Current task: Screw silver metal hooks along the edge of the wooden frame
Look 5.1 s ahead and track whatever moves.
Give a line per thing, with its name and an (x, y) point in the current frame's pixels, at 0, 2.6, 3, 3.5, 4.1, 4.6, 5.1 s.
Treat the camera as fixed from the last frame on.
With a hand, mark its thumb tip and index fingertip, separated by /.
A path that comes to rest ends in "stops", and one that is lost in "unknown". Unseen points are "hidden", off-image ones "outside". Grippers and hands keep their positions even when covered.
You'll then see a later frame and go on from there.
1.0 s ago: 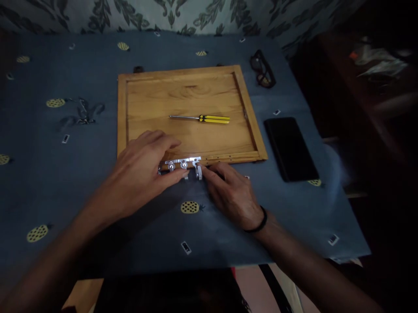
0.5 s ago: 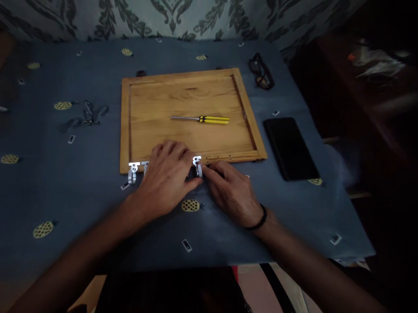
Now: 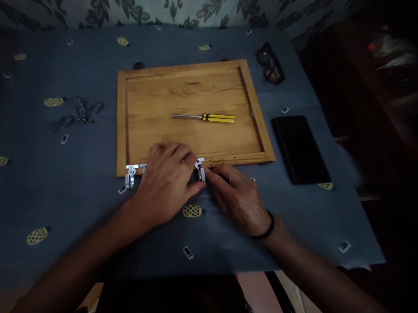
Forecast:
left hand: (201, 179)/(193, 168) (72, 126)/(81, 125) (74, 121)/(82, 125) (66, 136)/(72, 136) (90, 164)/(90, 160) (95, 182)/(101, 175) (92, 185)/(84, 175)

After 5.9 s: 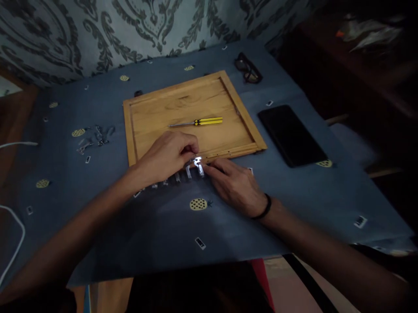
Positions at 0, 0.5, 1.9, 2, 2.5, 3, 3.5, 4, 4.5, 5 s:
left hand: (190, 155)/(195, 160) (190, 159)/(196, 164) (201, 178)/(192, 163) stops
right hand: (211, 172)/(196, 167) (211, 171)/(194, 165) (208, 173)/(197, 167) (208, 172)/(197, 168) (210, 173)/(198, 168) (211, 173)/(196, 171) (209, 167)/(200, 162) (200, 161)/(198, 161) (199, 162)/(194, 160) (213, 139)/(208, 132)

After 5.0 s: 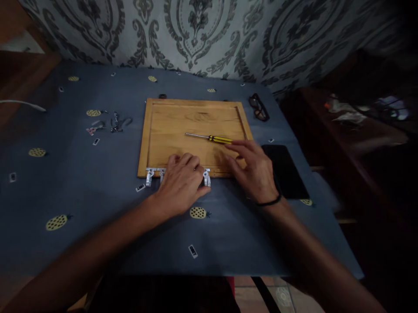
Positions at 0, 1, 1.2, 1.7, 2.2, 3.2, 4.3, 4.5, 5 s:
yellow and black screwdriver: (211, 137) (254, 142) (248, 145) (255, 153) (238, 159) (233, 160) (221, 154) (221, 154) (227, 157)
right hand: (224, 156)/(220, 148) (266, 118)/(263, 128) (247, 130)/(249, 130) (260, 148)/(256, 152) (240, 159)/(239, 156) (230, 162)/(231, 160) (207, 157)/(218, 154) (208, 157)/(219, 154) (212, 157)/(229, 157)

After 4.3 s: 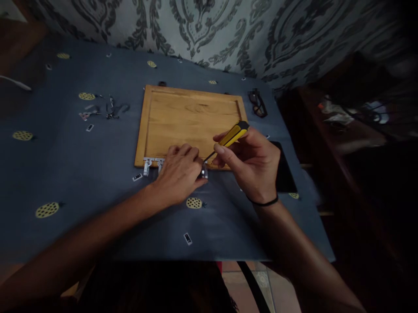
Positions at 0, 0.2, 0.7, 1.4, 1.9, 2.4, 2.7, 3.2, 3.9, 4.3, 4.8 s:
yellow and black screwdriver: (225, 143) (224, 143) (231, 147) (236, 146) (233, 146) (232, 150) (231, 148) (245, 149) (235, 151) stops
right hand: (210, 146)/(220, 144) (211, 146)/(221, 144) (214, 146)/(230, 147) (229, 142)/(239, 146) (222, 144)/(234, 146) (219, 149)/(235, 150) (235, 145)/(232, 134) (247, 139)/(253, 148) (233, 143)/(242, 149) (233, 144)/(234, 140) (232, 146)/(233, 138)

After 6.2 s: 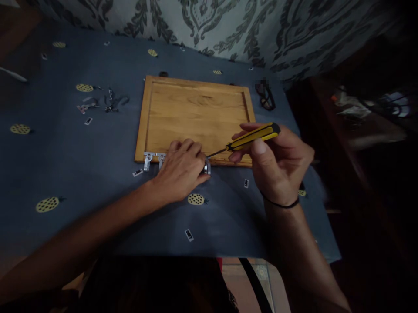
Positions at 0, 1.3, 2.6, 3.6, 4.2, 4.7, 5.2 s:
yellow and black screwdriver: (238, 143) (247, 145) (239, 148) (242, 147) (238, 147) (252, 147) (245, 149)
right hand: (247, 142)/(242, 127) (247, 136)/(259, 145) (235, 145)/(245, 144) (242, 139)/(256, 147) (242, 143)/(241, 139) (261, 141)/(271, 140) (251, 141)/(259, 143)

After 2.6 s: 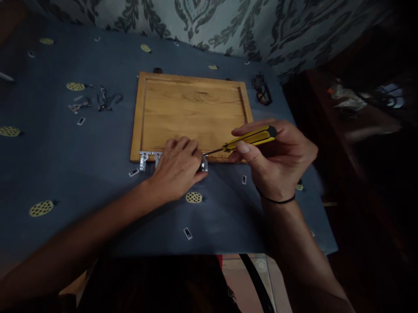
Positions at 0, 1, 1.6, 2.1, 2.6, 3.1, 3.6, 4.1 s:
yellow and black screwdriver: (235, 144) (238, 143) (234, 143) (248, 143) (241, 145) (238, 144) (235, 144) (235, 146)
right hand: (231, 142)/(241, 140) (238, 135)/(253, 142) (238, 139)/(237, 135) (257, 136)/(267, 135) (247, 136)/(255, 138) (239, 137)/(252, 140) (241, 141)/(241, 132) (241, 141)/(241, 144)

